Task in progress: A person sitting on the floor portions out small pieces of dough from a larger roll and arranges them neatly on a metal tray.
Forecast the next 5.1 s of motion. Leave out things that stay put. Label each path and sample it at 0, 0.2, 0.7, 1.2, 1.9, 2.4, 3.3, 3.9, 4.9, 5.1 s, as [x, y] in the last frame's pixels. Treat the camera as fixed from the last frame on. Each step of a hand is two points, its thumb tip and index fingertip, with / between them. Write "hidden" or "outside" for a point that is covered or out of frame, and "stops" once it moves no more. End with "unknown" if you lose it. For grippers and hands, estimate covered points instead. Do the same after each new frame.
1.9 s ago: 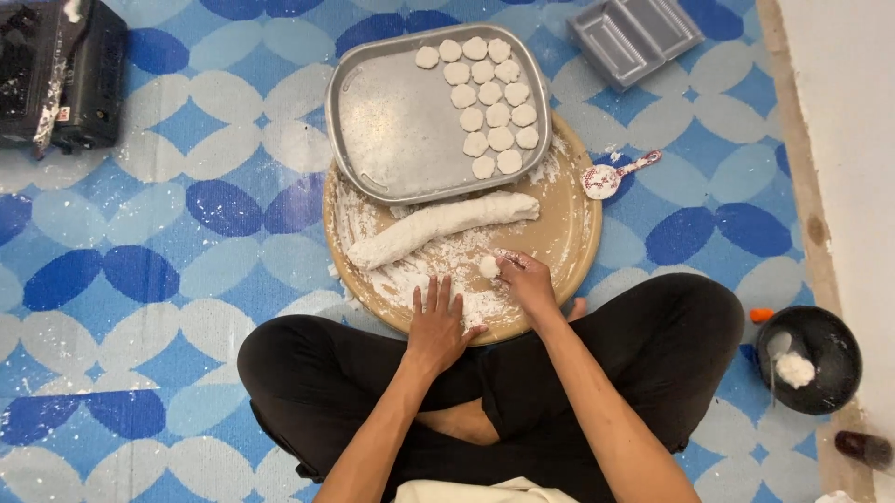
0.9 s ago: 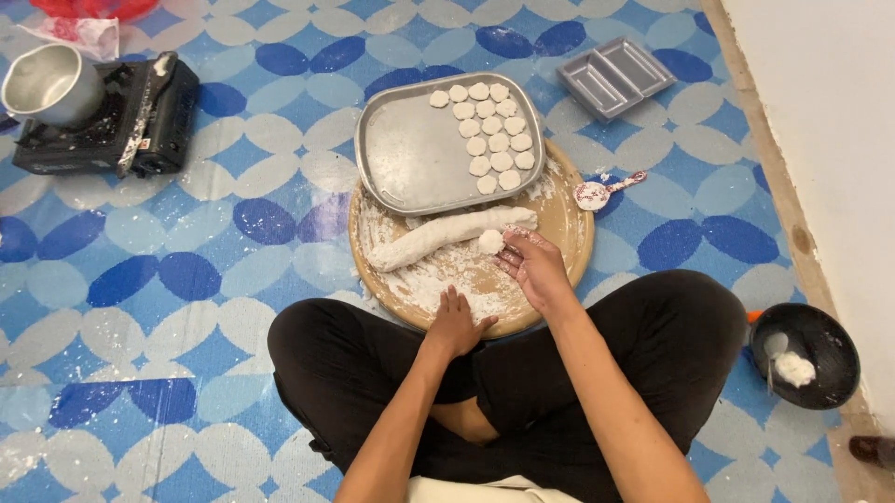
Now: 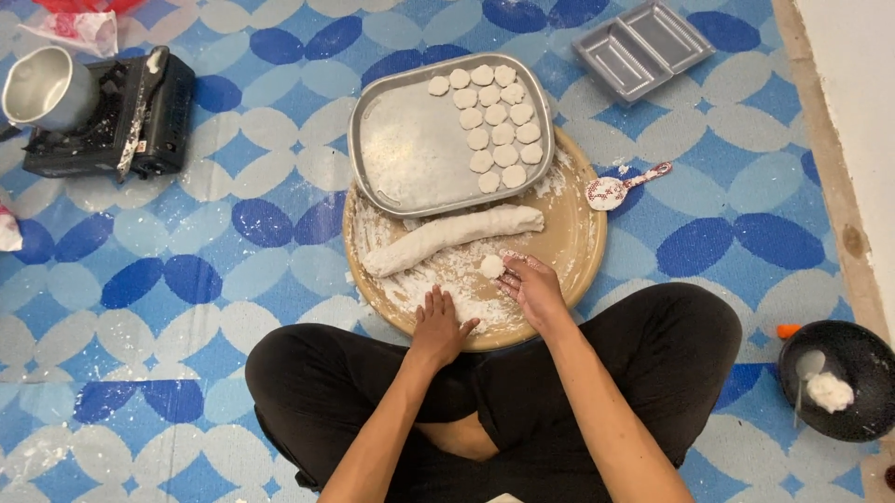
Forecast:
small round piece of white dough: [492, 265] [481, 272] [456, 272] [444, 273] [446, 271] [439, 270] [440, 268] [433, 268] [449, 266] [446, 265]
left hand: [480, 316]/[445, 296] [453, 301]/[450, 289] [456, 285]/[452, 264] [429, 269]/[435, 271] [449, 278]/[439, 268] [431, 266]/[436, 263] [436, 270]/[430, 259] [432, 272]/[425, 255] [449, 281]/[440, 262] [444, 275]/[430, 255]
right hand: [507, 258]/[510, 257] [488, 266]/[495, 261] [493, 234]/[473, 250] [454, 278]/[455, 262] [460, 260]/[456, 263] [466, 247]/[456, 251] [451, 275]/[456, 243] [439, 282]/[451, 256] [456, 267]/[460, 261] [460, 259]/[460, 255]

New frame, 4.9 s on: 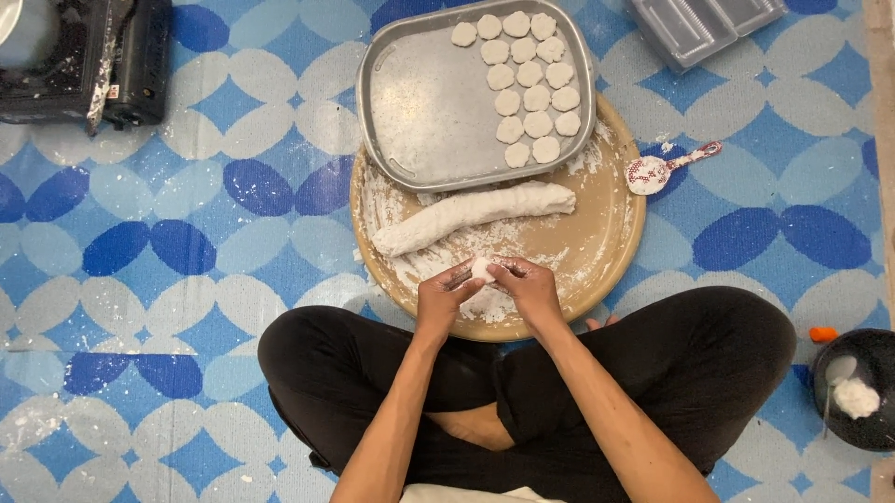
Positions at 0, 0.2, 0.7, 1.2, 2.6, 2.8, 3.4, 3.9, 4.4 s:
left hand: [483, 285]/[471, 262] [479, 281]/[460, 254] [472, 276]/[461, 263] [474, 282]/[464, 269] [469, 273]/[464, 263] [479, 285]/[468, 263] [480, 279]/[474, 264] [478, 279]/[462, 264] [482, 298]/[464, 262]
right hand: [491, 271]/[495, 263] [496, 263]/[494, 256] [489, 275]/[500, 248] [484, 273]/[494, 251] [483, 274]/[486, 258] [487, 277]/[494, 254] [504, 258]/[496, 257] [485, 284]/[485, 268] [485, 289]/[489, 268]

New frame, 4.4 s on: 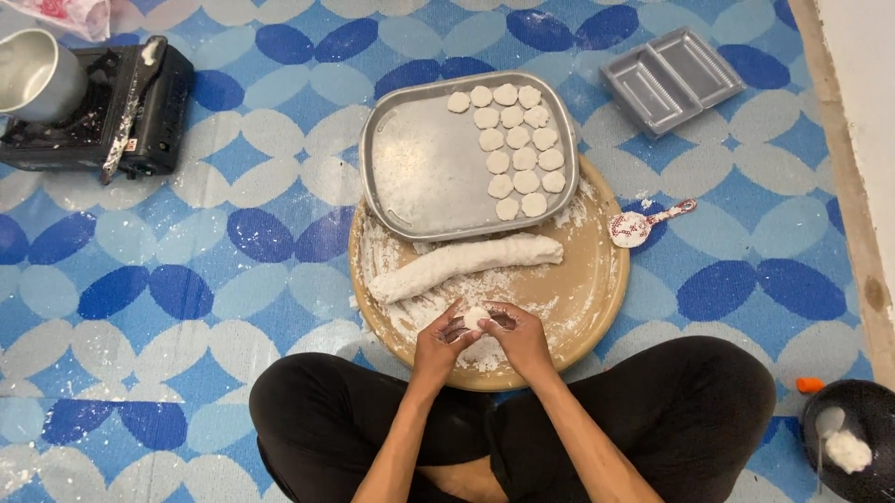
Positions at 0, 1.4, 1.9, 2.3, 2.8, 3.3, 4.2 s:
left hand: [480, 337]/[462, 302] [472, 323]/[467, 310] [471, 320]/[469, 304] [464, 313]/[457, 295] [471, 315]/[460, 299] [473, 314]/[464, 298] [457, 304]/[457, 296]
right hand: [482, 328]/[486, 308] [487, 321]/[488, 306] [480, 322]/[484, 306] [485, 314]/[489, 296] stops

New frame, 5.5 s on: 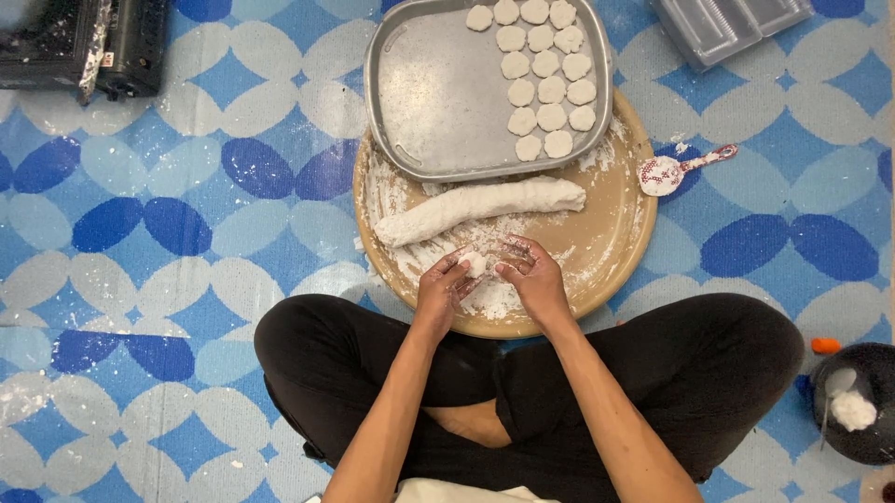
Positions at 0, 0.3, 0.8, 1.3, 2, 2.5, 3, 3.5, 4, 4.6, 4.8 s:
left hand: [466, 265]/[466, 252] [469, 268]/[468, 253] [478, 271]/[470, 256] [487, 271]/[484, 264] [493, 284]/[471, 250] [494, 280]/[479, 255] [479, 274]/[474, 263] [479, 272]/[473, 263] [475, 267]/[476, 263] [475, 263]/[479, 257] [467, 262]/[471, 256]
right hand: [496, 271]/[509, 237] [502, 263]/[504, 251] [491, 273]/[495, 252] [496, 272]/[498, 258] [493, 271]/[493, 259] [512, 249]/[504, 249] [494, 270]/[496, 254] [499, 260]/[497, 249] [490, 278]/[497, 259] [487, 268]/[489, 258] [496, 258]/[496, 251]

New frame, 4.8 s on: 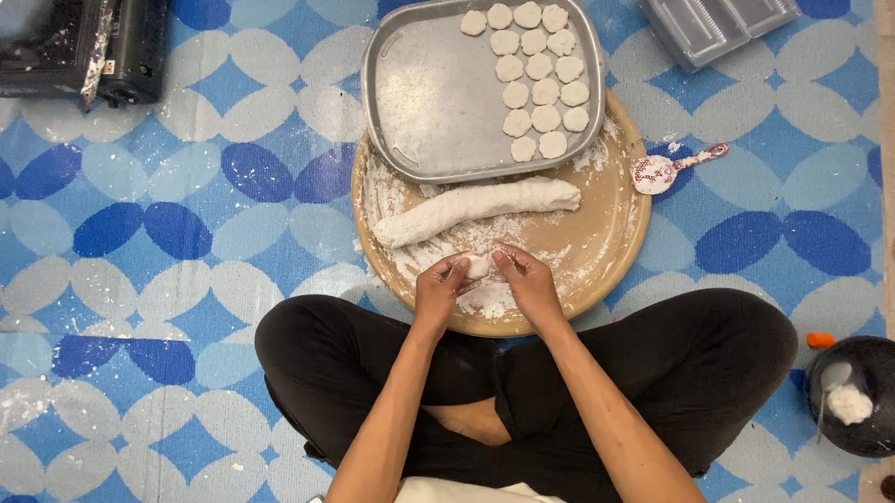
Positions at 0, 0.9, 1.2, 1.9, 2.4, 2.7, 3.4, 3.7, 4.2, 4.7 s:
left hand: [465, 263]/[469, 258] [476, 270]/[469, 259] [477, 270]/[471, 260] [474, 271]/[475, 261] [471, 269]/[474, 261] [470, 265]/[469, 259] [468, 270]/[466, 262] [465, 263]/[470, 261] [477, 277]/[470, 256] [470, 264]/[465, 251]
right hand: [494, 259]/[494, 252] [482, 268]/[497, 246] [490, 271]/[510, 241] [489, 268]/[490, 259] [493, 258]/[490, 260] [488, 264]/[487, 258] [485, 265]/[489, 249] [483, 269]/[483, 255] [481, 269]/[490, 241] [480, 273]/[484, 257]

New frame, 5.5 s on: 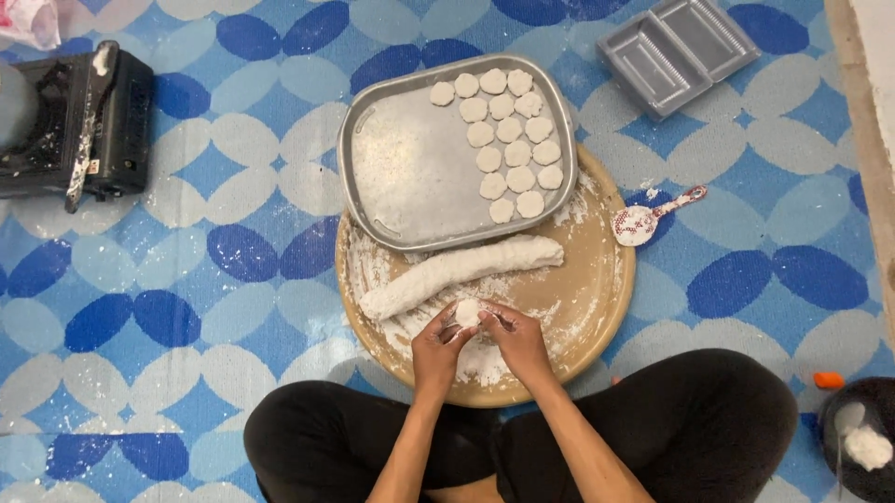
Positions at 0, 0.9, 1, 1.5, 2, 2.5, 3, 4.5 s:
small round piece of white dough: [468, 313] [450, 162] [449, 150] [447, 140] [450, 150] stops
left hand: [478, 334]/[454, 306] [445, 159]/[434, 152] [439, 145]/[434, 142] [436, 153]/[433, 131] [447, 222]/[443, 214] [545, 302]/[544, 300] [556, 326]/[555, 327] [500, 356]/[489, 359]
right hand: [482, 316]/[481, 308] [458, 170]/[454, 144] [458, 158]/[453, 134] [468, 146]/[454, 116] [540, 206]/[539, 192] [570, 308]/[570, 276] [573, 306]/[571, 277] [553, 292]/[568, 268]

